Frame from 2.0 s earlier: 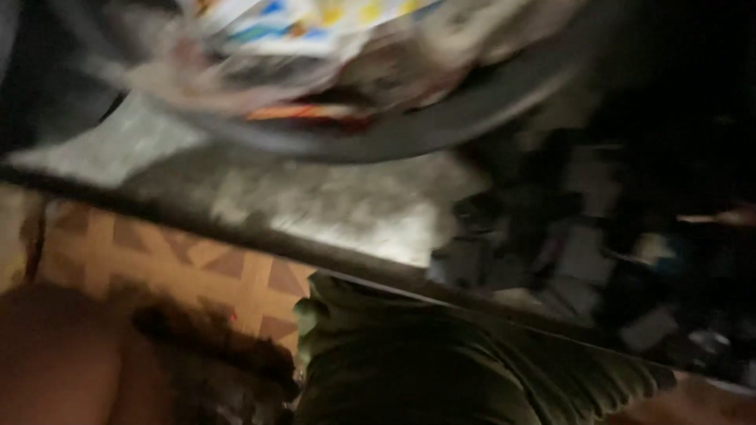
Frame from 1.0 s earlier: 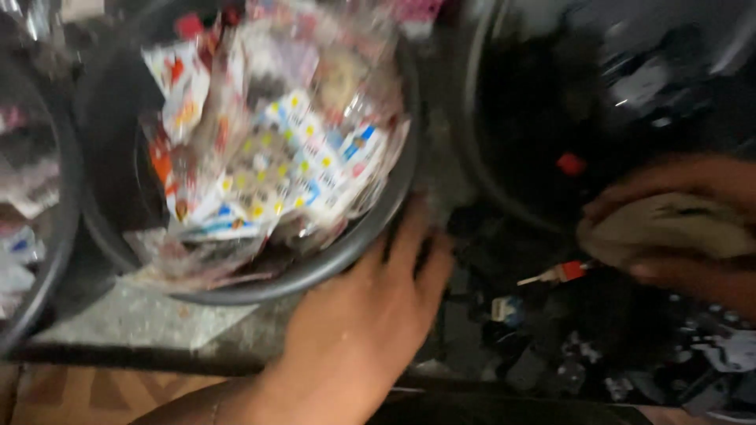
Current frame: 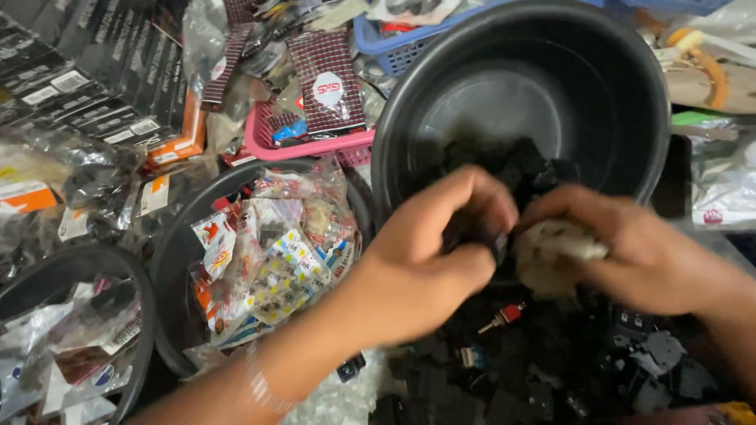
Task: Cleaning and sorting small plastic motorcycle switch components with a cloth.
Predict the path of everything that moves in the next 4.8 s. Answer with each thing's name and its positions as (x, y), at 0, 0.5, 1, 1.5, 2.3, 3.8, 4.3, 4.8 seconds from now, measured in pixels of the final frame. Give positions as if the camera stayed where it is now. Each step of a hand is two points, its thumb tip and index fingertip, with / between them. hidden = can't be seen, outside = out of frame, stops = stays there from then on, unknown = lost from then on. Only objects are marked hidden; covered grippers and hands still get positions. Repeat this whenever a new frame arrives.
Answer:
beige cleaning cloth: (555, 255) (559, 211) (617, 203) (571, 228) (582, 244) (590, 248) stops
small black plastic switch: (482, 240) (494, 195) (486, 170) (499, 173) (516, 209) stops
left hand: (482, 263)/(502, 235) (483, 202)/(504, 183) (471, 189)/(484, 155) (495, 197)/(507, 156) (498, 220)/(526, 191) (508, 231)/(531, 197) stops
right hand: (555, 254)/(532, 223) (550, 196)/(568, 147) (607, 178)/(616, 145) (562, 210)/(560, 175) (569, 242)/(573, 212) (577, 247)/(580, 215) stops

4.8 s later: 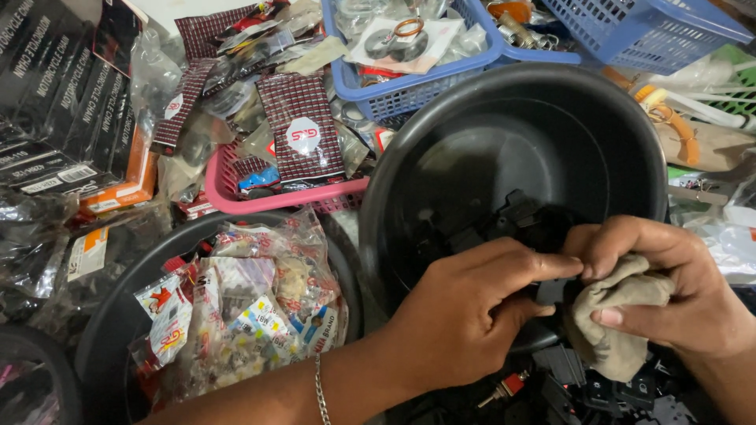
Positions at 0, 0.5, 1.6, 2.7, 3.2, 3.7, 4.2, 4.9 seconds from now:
beige cleaning cloth: (617, 314) (617, 308) (600, 294) (599, 307) (600, 302) (625, 268) (617, 269) (565, 292)
small black plastic switch: (554, 292) (555, 281) (543, 254) (553, 284) (545, 288) (505, 264) (522, 244) (528, 278)
left hand: (545, 308)/(573, 271) (551, 309)/(568, 255) (543, 283)/(535, 245) (555, 311)/(549, 267) (539, 302)/(549, 280) (507, 289)/(513, 214) (527, 274)/(527, 217) (527, 296)/(538, 243)
right hand: (601, 313)/(605, 273) (602, 304)/(605, 262) (581, 267)/(572, 225) (579, 284)/(574, 259) (573, 279)/(582, 247) (618, 237)/(633, 202) (634, 254)/(665, 201) (550, 311)/(562, 231)

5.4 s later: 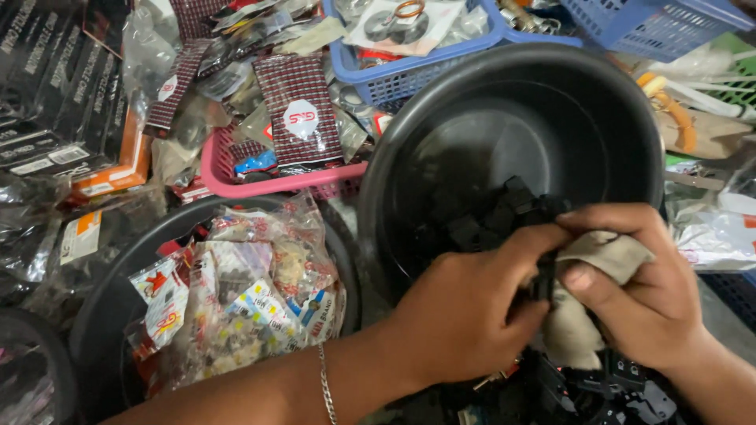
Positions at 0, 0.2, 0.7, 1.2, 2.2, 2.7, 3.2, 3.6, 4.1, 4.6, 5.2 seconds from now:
beige cleaning cloth: (585, 293) (569, 280) (625, 267) (605, 285) (587, 280) (596, 282) (615, 265) (595, 277) (595, 277) (606, 274) (591, 295)
small black plastic switch: (543, 279) (530, 263) (554, 251) (554, 264) (560, 269) (544, 257) (540, 253) (531, 256) (524, 268) (535, 246) (525, 247)
left hand: (547, 309)/(558, 231) (536, 291)/(546, 230) (555, 282)/(551, 226) (543, 256)/(531, 269) (566, 298)/(550, 274) (559, 278)/(541, 222) (545, 269)/(531, 234) (548, 282)/(526, 240) (543, 284)/(519, 249) (545, 277)/(539, 221) (540, 281)/(527, 226)
right hand: (570, 272)/(585, 221) (539, 297)/(566, 221) (622, 237)/(641, 210) (592, 284)/(606, 220) (570, 290)/(567, 230) (565, 287)/(569, 224) (617, 249)/(638, 201) (559, 268)/(570, 234) (559, 266)/(573, 235) (572, 263)/(584, 228) (560, 289)/(566, 257)

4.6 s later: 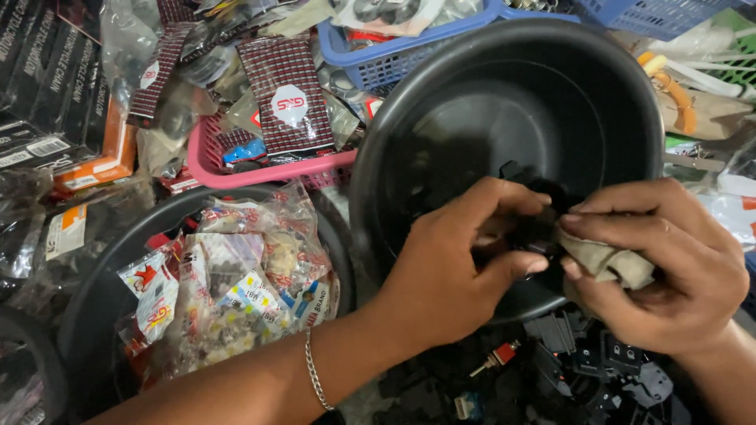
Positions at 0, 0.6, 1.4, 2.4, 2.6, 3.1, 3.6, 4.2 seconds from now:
beige cleaning cloth: (606, 261) (590, 283) (601, 275) (597, 273) (589, 283) (597, 278) (629, 266) (612, 264)
small black plastic switch: (534, 233) (524, 235) (533, 235) (528, 237) (528, 238) (532, 242) (535, 253) (535, 255)
left hand: (544, 264)/(539, 208) (539, 269)/(526, 213) (535, 266)/(531, 225) (528, 266)/(523, 235) (527, 265)/(522, 234) (525, 266)/(524, 238) (513, 263)/(541, 240) (522, 268)/(538, 236)
right hand: (571, 251)/(584, 215) (559, 277)/(565, 244) (566, 268)/(580, 236) (563, 267)/(571, 235) (557, 276)/(564, 243) (563, 273)/(572, 242) (592, 259)/(608, 227) (586, 256)/(610, 222)

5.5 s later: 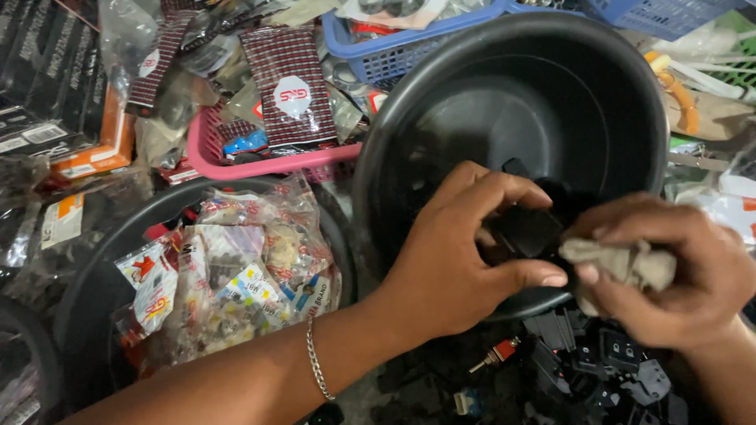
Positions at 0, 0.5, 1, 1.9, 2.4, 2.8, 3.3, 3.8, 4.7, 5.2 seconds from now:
beige cleaning cloth: (620, 264) (613, 278) (612, 259) (611, 263) (608, 261) (609, 260) (619, 257) (667, 194) (716, 175) (721, 178)
black plastic basin of switch parts: (512, 165) (512, 165) (512, 165) (512, 165) (512, 165) (512, 165) (512, 165) (512, 165) (507, 173) (443, 24)
small black plastic switch: (527, 231) (527, 246) (524, 240) (558, 230) (559, 231) (557, 231) (555, 233) hidden hidden hidden
left hand: (562, 281)/(544, 208) (561, 289)/(536, 234) (556, 272)/(534, 229) (544, 258)/(566, 198) (541, 259)/(566, 200) (541, 257)/(565, 202) (541, 258)/(566, 203) (531, 248)/(578, 198) (373, 167)/(385, 113) (253, 114)/(288, 106)
right hand: (584, 255)/(615, 228) (581, 264)/(608, 237) (578, 250)/(607, 225) (582, 250)/(602, 222) (580, 251)/(596, 225) (583, 248)/(601, 220) (588, 237)/(611, 209) (649, 176)/(688, 174) outside/(733, 140) outside/(732, 122)

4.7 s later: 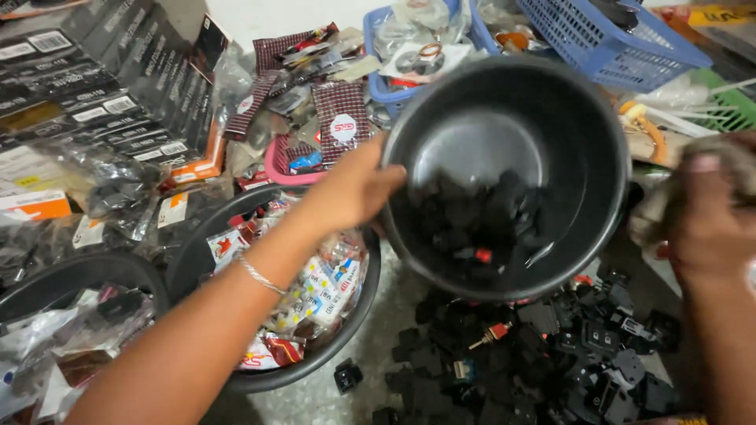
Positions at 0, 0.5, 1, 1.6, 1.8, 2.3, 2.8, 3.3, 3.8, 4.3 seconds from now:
beige cleaning cloth: (685, 189) (682, 189) (672, 195) (675, 205) (664, 196) (616, 209) (703, 285) (710, 253) (711, 232) hidden
black plastic basin of switch parts: (506, 179) (454, 73) (403, 59) (480, 77) (485, 85) (552, 112) (629, 155) (657, 156) (670, 154) (658, 156)
left hand: (401, 165)/(413, 129) (331, 120)/(350, 119) (364, 95)/(351, 89) (456, 114)/(418, 92) (471, 133)/(434, 112) (496, 180)/(479, 148) (490, 190)/(500, 182) (512, 238)/(519, 236) (515, 245)/(520, 239) (510, 253)/(519, 245)
right hand: (715, 164)/(698, 162) (718, 145)/(690, 146) (687, 170)/(704, 149) (693, 172)/(670, 185) (637, 182)/(659, 162) (587, 201)/(598, 164) (667, 260)/(695, 249) (697, 222)/(717, 220) (713, 209)/(726, 200) (689, 209)/(724, 182)

